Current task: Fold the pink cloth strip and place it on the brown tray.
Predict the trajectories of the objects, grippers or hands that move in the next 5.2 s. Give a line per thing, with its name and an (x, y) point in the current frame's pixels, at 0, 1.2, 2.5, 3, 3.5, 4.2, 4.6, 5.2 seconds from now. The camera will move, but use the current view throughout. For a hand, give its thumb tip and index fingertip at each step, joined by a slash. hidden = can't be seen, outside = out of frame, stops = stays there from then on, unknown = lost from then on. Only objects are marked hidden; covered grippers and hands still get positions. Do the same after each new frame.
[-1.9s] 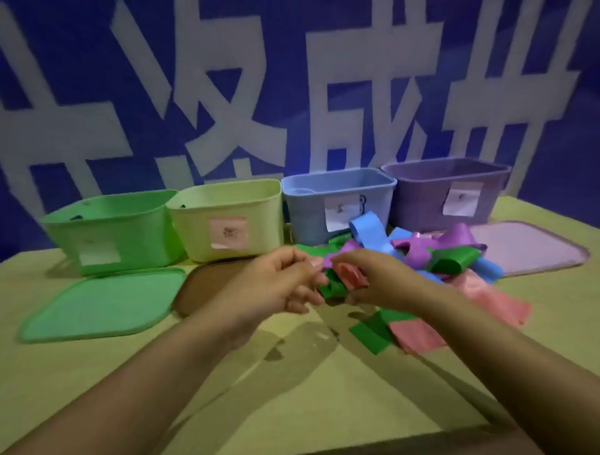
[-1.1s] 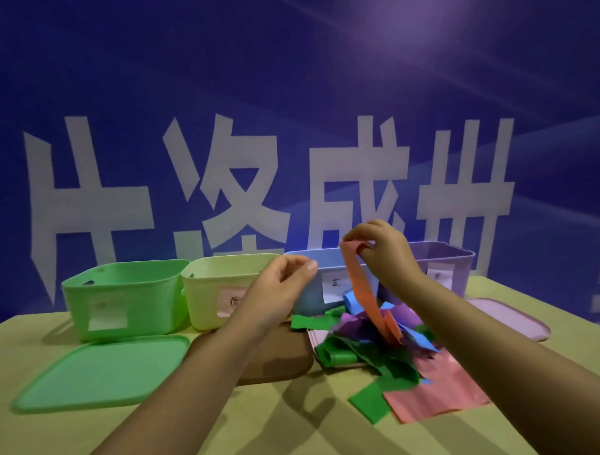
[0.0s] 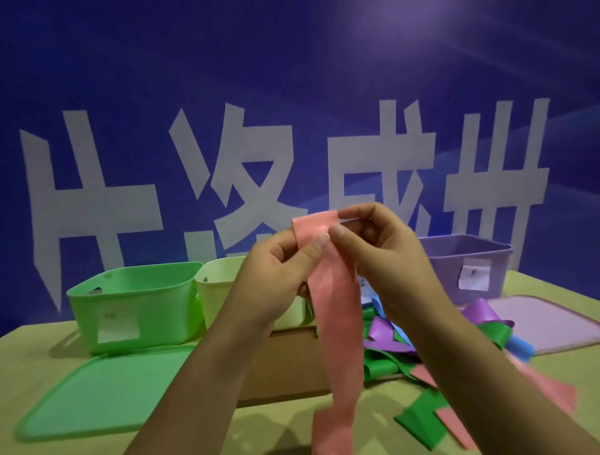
pink cloth strip: (339, 333) (265, 309) (310, 374) (301, 343) (258, 314) (252, 259) (283, 315) (291, 311)
pink cloth strip: (548, 387) (548, 387) (447, 318) (338, 243) (259, 311) (269, 308) (276, 309) (283, 303)
left hand: (326, 233)/(339, 236) (241, 215)/(245, 220) (304, 251)/(317, 250) (281, 235)/(300, 238) (271, 226)/(281, 225) (267, 231)/(239, 181) (276, 241)/(276, 229) (260, 228)/(278, 218)
right hand: (330, 225)/(334, 218) (287, 422)/(287, 420) (426, 230)/(417, 239) (375, 149)/(368, 155) (278, 226)/(269, 239) (278, 223)/(277, 222) (282, 226)/(283, 223) (286, 225)/(288, 220)

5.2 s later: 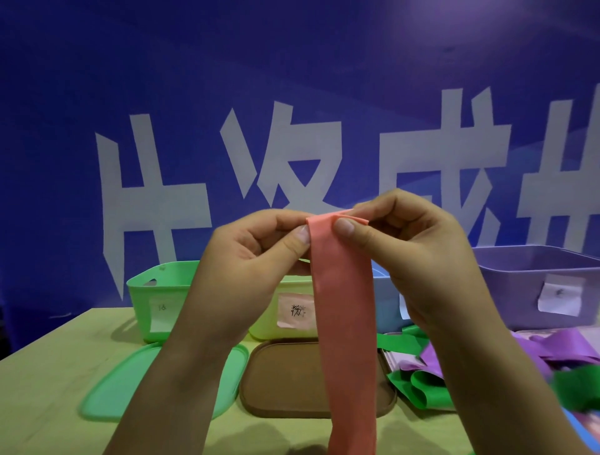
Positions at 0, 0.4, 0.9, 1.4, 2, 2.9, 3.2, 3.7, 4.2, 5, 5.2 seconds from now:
pink cloth strip: (345, 328) (340, 329) (334, 335) (284, 357) (296, 343) (287, 340) (317, 339) (376, 376) (395, 399) (373, 378) (343, 354)
pink cloth strip: hidden hidden hidden (228, 401) (261, 377) (265, 367) (309, 376) (407, 440) (423, 447) (384, 403) (344, 371)
pink cloth strip: outside outside outside outside outside outside outside outside outside (493, 300) (410, 328)
left hand: (312, 230)/(332, 220) (321, 236)/(332, 220) (332, 230)/(347, 228) (296, 215)/(307, 228) (275, 210)/(295, 208) (254, 215)/(268, 215) (290, 217)/(302, 223) (370, 263)/(381, 262) (403, 300)/(412, 304) (367, 274)/(368, 264) (331, 249)/(339, 244)
right hand: (343, 229)/(344, 222) (336, 233)/(339, 221) (342, 211)/(363, 198) (282, 302)/(268, 300) (279, 373)/(254, 345) outside outside outside/(505, 437) (552, 441)/(546, 445) (478, 180)/(465, 168) (407, 185)/(398, 171)

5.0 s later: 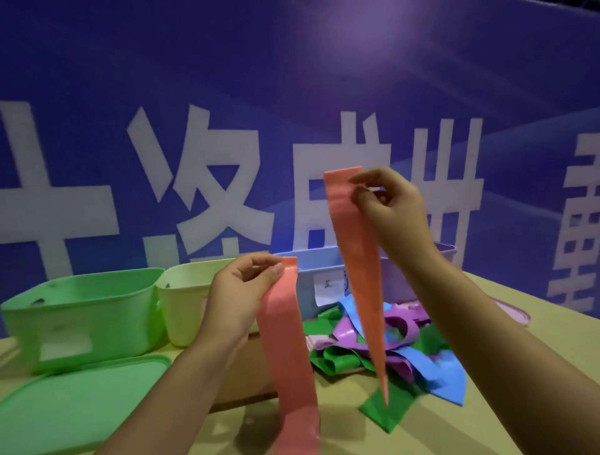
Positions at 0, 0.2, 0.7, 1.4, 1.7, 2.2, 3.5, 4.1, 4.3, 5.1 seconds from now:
pink cloth strip: (289, 352) (263, 335) hidden hidden hidden hidden hidden hidden hidden hidden
pink cloth strip: (289, 352) (263, 335) hidden hidden hidden hidden hidden hidden hidden hidden
pink cloth strip: (363, 272) (302, 292) (168, 263) (226, 263) (227, 257) (227, 273) (133, 324) (171, 357) (226, 374) (304, 394)
left hand: (282, 266)/(283, 257) (250, 247)/(257, 241) (215, 206)/(232, 201) (238, 228)/(248, 199) (230, 228)/(238, 208) (227, 235)/(229, 214) (193, 205)/(209, 197) (213, 185)/(223, 172) (250, 183)/(265, 177) (240, 182)/(253, 183)
right hand: (359, 188)/(349, 178) (308, 191)/(300, 180) (220, 229)/(221, 221) (247, 216)/(256, 222) (247, 218)/(258, 225) (242, 227)/(255, 225) (195, 314)/(183, 305) (224, 302)/(207, 299) (231, 308)/(222, 296) (243, 348)/(226, 332)

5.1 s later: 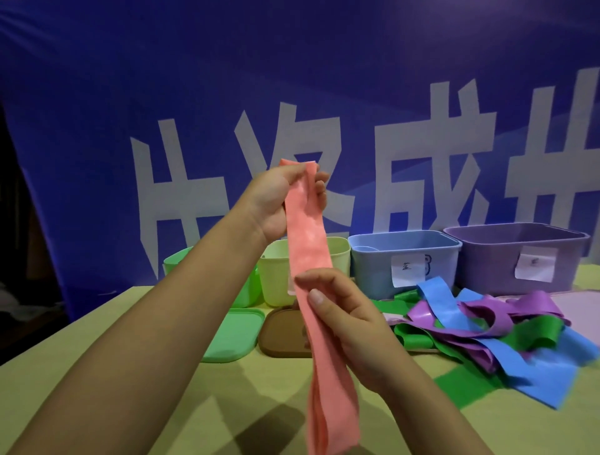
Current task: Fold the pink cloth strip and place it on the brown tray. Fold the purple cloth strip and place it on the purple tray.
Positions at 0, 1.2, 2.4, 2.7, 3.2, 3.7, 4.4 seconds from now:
pink cloth strip: (314, 296) (305, 280) (313, 333) stops
purple cloth strip: (487, 317) (487, 317) (487, 317) (487, 317) (483, 305) (479, 292) (398, 306)
left hand: (312, 168)/(324, 169) (232, 269)/(231, 265) (257, 323)/(242, 305) (259, 324)/(248, 306) (297, 289)/(298, 276) (401, 287)/(401, 279) (385, 217)/(399, 225)
right hand: (307, 297)/(294, 283) (379, 274)/(380, 256) (382, 317)/(381, 301) (375, 312)/(381, 294) (440, 280)/(432, 274) (495, 290)/(492, 278) (384, 259)/(381, 237)

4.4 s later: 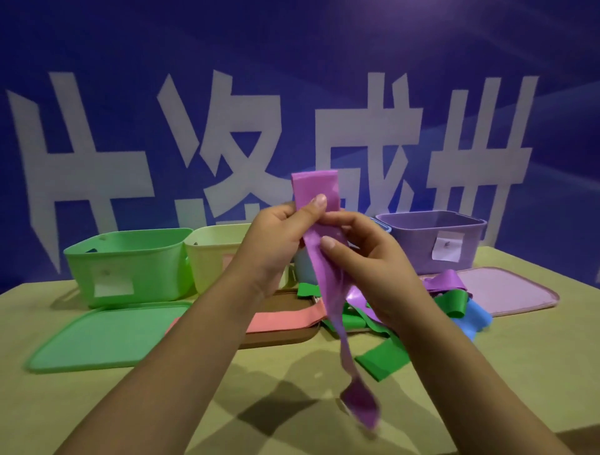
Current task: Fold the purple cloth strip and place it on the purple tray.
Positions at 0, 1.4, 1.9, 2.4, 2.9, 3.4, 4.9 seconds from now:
purple cloth strip: (333, 291) (282, 278) (290, 281) (287, 288) (285, 296) (276, 276) (256, 285)
purple cloth strip: (388, 323) (388, 323) (376, 312) (384, 290) (380, 255) (309, 252) (307, 232)
left hand: (322, 199)/(335, 208) (276, 186)/(286, 201) (297, 207)/(302, 218) (302, 220)/(302, 221) (297, 221)/(310, 216) (278, 192)/(291, 187) (241, 169)/(272, 186)
right hand: (319, 243)/(317, 220) (294, 360)/(286, 361) (394, 323)/(393, 315) (406, 273)/(406, 278) (391, 199)/(382, 203) (328, 153)/(313, 140) (317, 153)/(273, 138)

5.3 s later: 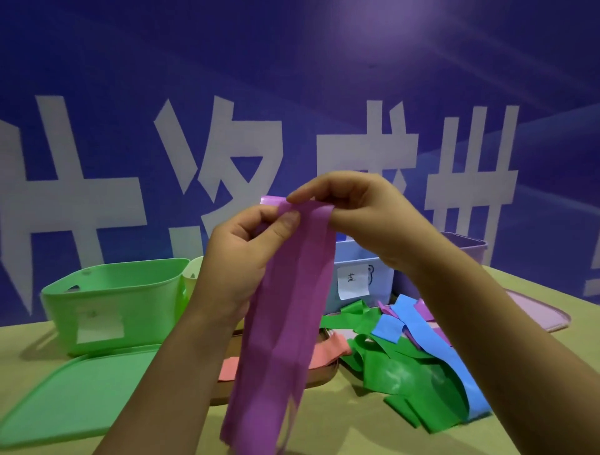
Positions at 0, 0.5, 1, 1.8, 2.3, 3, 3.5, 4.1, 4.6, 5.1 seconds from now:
purple cloth strip: (258, 328) (254, 314) (252, 302) (286, 292) (298, 291) (318, 289) (299, 291) (295, 313) (285, 296) (256, 323)
purple cloth strip: (295, 324) (298, 304) (295, 292) (312, 282) (329, 281) (328, 284) (305, 286) (300, 310) (291, 293) (259, 322)
left hand: (296, 216)/(304, 212) (299, 216)/(306, 211) (285, 211)/(291, 207) (298, 217)/(311, 200) (297, 212)/(320, 188) (298, 210)/(304, 199) (289, 213)/(302, 207) (309, 207)/(332, 207) (302, 198)/(309, 203) (261, 189)/(280, 196)
right hand: (309, 213)/(289, 200) (296, 212)/(292, 214) (299, 221)/(283, 211) (309, 203)/(308, 193) (325, 201)/(319, 192) (300, 204)/(303, 195) (303, 211)/(312, 206) (311, 193)/(310, 154) (305, 203)/(311, 178) (298, 227)/(304, 177)

